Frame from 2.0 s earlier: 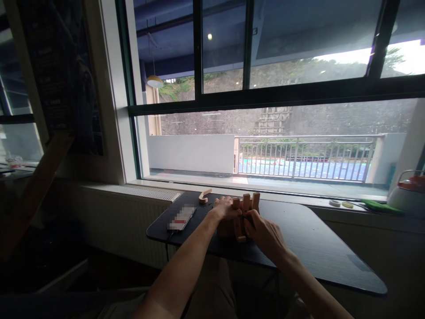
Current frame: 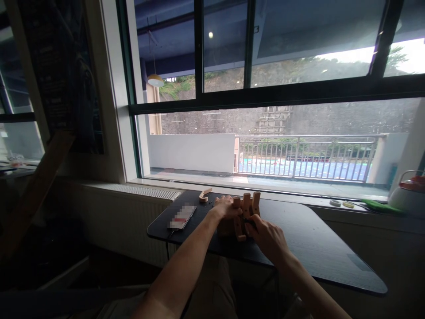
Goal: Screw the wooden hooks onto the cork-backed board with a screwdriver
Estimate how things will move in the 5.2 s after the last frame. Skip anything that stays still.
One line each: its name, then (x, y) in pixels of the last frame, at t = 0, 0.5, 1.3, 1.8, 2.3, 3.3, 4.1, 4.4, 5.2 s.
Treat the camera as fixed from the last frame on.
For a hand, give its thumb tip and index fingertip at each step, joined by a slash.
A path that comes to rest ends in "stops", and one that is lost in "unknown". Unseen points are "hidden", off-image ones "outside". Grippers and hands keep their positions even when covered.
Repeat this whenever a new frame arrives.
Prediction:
left hand: (237, 210)/(235, 203) (236, 209)/(234, 203) (237, 210)/(235, 203) (237, 214)/(236, 204) (239, 223)/(239, 203) stops

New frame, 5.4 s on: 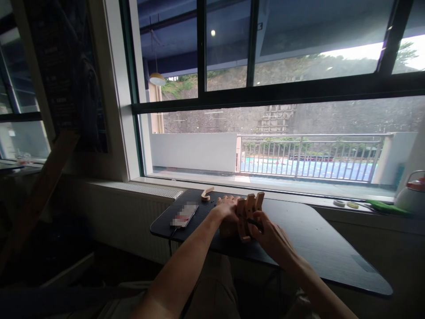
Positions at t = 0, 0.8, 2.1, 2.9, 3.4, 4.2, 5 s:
cork-backed board with wooden hooks: (242, 220) (242, 220) (242, 221) (242, 221) (240, 218) (248, 212) (248, 205)
short black screwdriver: (254, 223) (253, 221) (251, 225) (255, 226) (247, 211) (244, 198) (245, 192)
left hand: (242, 225)/(242, 199) (242, 225)/(242, 200) (242, 224)/(242, 199) (243, 226)/(243, 200) (238, 220)/(239, 207) (249, 225)/(245, 214) (246, 201)/(243, 201)
right hand: (255, 225)/(253, 218) (257, 225)/(252, 222) (253, 227)/(252, 226) (255, 226)/(257, 230) (248, 211)/(250, 212) (241, 187)/(243, 191) (244, 187)/(246, 190)

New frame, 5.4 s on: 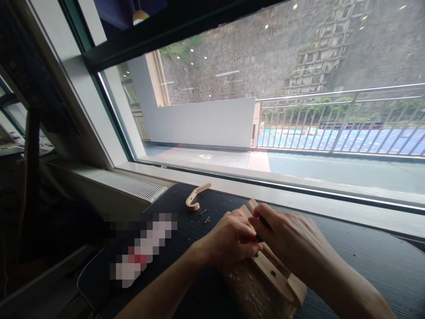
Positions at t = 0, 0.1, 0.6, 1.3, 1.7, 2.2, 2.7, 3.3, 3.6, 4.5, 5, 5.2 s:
cork-backed board with wooden hooks: (262, 269) (261, 269) (262, 268) (263, 269) (263, 269) (263, 269) (263, 269) (264, 270) (264, 270) (256, 271) (251, 268) (250, 269)
short black screwdriver: (261, 230) (259, 228) (261, 229) (260, 230) (262, 231) (260, 232) (264, 231) (265, 232) (263, 233) (258, 243) (251, 238) (251, 238)
left hand: (259, 247)/(253, 254) (258, 247)/(253, 253) (261, 250)/(255, 251) (260, 250)/(250, 254) (261, 249)/(251, 253) (264, 250)/(257, 253) (265, 251)/(257, 254) (263, 250)/(253, 253) (261, 250)/(254, 256) (236, 224)/(241, 213) (242, 236)/(243, 227) (242, 235)/(243, 232)
right hand: (258, 220)/(263, 227) (260, 222)/(258, 226) (258, 223)/(262, 227) (258, 222)/(261, 225) (263, 221)/(265, 232) (265, 223)/(256, 228) (264, 222)/(265, 229) (265, 224)/(263, 228) (263, 225)/(256, 227) (270, 242)/(269, 253) (252, 231)/(261, 238) (253, 230)/(257, 240)

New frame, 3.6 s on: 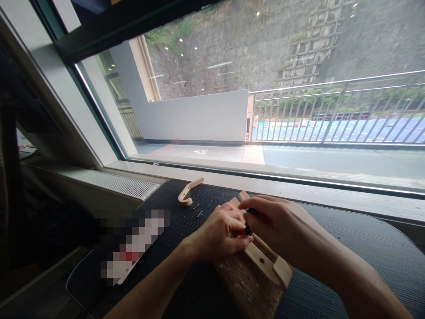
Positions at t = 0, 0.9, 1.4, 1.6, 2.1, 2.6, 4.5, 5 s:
cork-backed board with wooden hooks: (252, 259) (243, 260) (240, 258) (238, 259) (240, 259) (239, 259) (243, 256) (247, 252)
short black screwdriver: (250, 223) (245, 233) (239, 229) (238, 229) (244, 228) hidden (239, 229) (241, 229)
left hand: (250, 239)/(242, 246) (225, 216)/(230, 205) (231, 227)/(232, 219) (231, 226)/(232, 223) (232, 226)/(234, 224) (231, 225)/(232, 225) (232, 226)/(232, 225) (235, 225)/(235, 224)
right hand: (249, 215)/(243, 218) (255, 232)/(255, 242) (239, 222)/(249, 228) (241, 221)/(244, 231) (249, 226)/(254, 234) (236, 228)/(244, 237) (246, 225)/(248, 232) unknown

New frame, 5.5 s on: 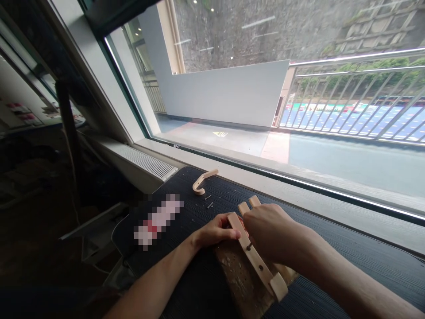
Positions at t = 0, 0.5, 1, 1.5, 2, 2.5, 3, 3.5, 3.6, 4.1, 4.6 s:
cork-backed board with wooden hooks: (254, 264) (247, 265) (241, 265) (241, 266) (241, 266) (241, 266) (244, 265) stops
left hand: (241, 236)/(243, 230) (239, 240)/(245, 232) (235, 238)/(242, 231) (236, 238)/(242, 232) (236, 237)/(240, 233) (236, 242)/(243, 231) stops

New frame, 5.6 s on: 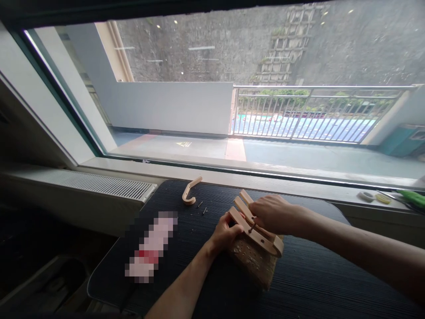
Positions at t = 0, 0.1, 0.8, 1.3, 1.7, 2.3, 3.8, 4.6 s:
right hand: (258, 218)/(261, 222) (259, 220)/(260, 223) (248, 213)/(255, 216) (250, 219)/(249, 222) (254, 212)/(260, 216) (255, 216)/(258, 220) (255, 210)/(260, 213) (253, 208)/(261, 215)

